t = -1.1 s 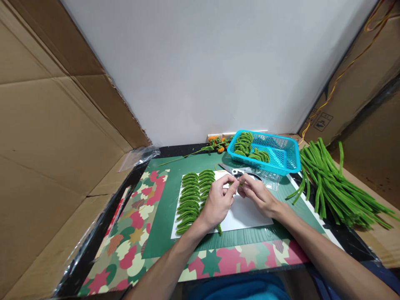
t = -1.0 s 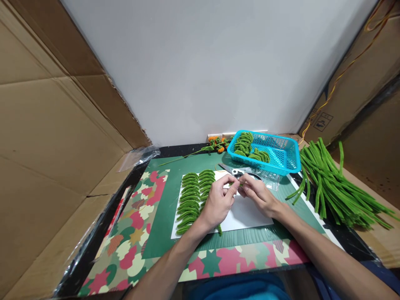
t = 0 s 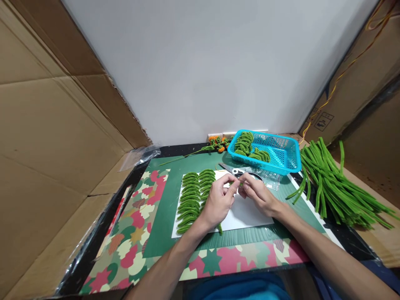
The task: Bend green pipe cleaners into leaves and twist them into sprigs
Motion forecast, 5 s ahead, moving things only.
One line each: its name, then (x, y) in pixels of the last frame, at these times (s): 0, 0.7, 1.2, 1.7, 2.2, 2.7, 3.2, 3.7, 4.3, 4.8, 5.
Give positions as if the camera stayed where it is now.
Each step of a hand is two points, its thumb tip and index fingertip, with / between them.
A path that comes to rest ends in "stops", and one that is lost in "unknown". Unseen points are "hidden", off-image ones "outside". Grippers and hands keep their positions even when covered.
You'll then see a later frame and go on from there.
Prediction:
short green pipe cleaner piece: (241, 182) (238, 181) (236, 179) (226, 172) (232, 178) (238, 184) (236, 188) (237, 189) (237, 189) (237, 188) (234, 186)
black and white scissors: (236, 172) (236, 172) (236, 173) (240, 172) (246, 154) (268, 176) (262, 189) (259, 196) stops
left hand: (243, 182)/(239, 187) (237, 178)/(236, 189) (234, 179)/(235, 185) (224, 172)/(226, 180) (232, 175)/(230, 184) (240, 181)/(235, 191) (240, 184)/(235, 194) (241, 189)/(235, 196) stops
right hand: (243, 185)/(242, 191) (242, 182)/(243, 189) (244, 176)/(244, 177) (246, 180)/(247, 174) (250, 173)/(248, 158) (241, 188)/(247, 170) (238, 197)/(241, 178) (236, 195)/(238, 181) stops

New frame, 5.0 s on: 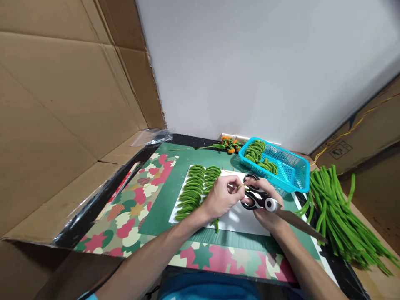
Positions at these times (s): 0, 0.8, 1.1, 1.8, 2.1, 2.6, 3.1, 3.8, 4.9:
short green pipe cleaner piece: (242, 187) (249, 187) (250, 188) (250, 189) (250, 189) (245, 184) (257, 199) (258, 205) (256, 200)
black and white scissors: (270, 203) (276, 193) (278, 192) (277, 193) (280, 193) (281, 172) (267, 173) (281, 172) (291, 172)
left hand: (248, 190)/(240, 195) (249, 189)/(247, 194) (250, 190)/(249, 192) (248, 191)/(251, 192) (248, 192)/(250, 194) (246, 186)/(247, 187) (250, 202)/(259, 198) (252, 206)/(257, 205) (250, 201)/(257, 201)
right hand: (244, 196)/(249, 183) (247, 193)/(254, 182) (249, 195)/(256, 180) (248, 194)/(256, 180) (250, 195)/(259, 176) (288, 183)/(261, 166) (286, 170)/(254, 173) (284, 171)/(260, 179) (296, 174)/(263, 178)

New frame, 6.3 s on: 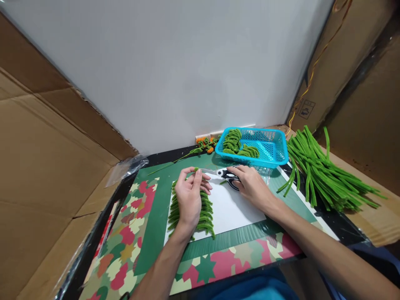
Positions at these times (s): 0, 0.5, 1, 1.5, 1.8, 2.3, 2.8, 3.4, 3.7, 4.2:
short green pipe cleaner piece: (196, 170) (205, 172) (216, 187) (219, 184) (220, 186) (220, 184) (220, 185) (223, 186) (223, 185) (228, 180)
black and white scissors: (222, 173) (222, 179) (219, 181) stops
left hand: (203, 170)/(198, 171) (204, 173)/(205, 170) (216, 183)/(219, 186) (217, 185)/(221, 186) (219, 188)/(220, 194) (218, 187)/(219, 192) (221, 187)/(219, 196) (221, 186)/(222, 193) (221, 185)/(222, 189) (223, 187)/(225, 187)
right hand: (236, 179)/(226, 170) (233, 182)/(226, 182) (223, 186)/(214, 183) (224, 185)/(222, 188) (224, 184)/(225, 188) (225, 184)/(223, 187) (224, 185)/(226, 194) (226, 184)/(226, 191) (226, 183)/(225, 189) (234, 177)/(235, 184)

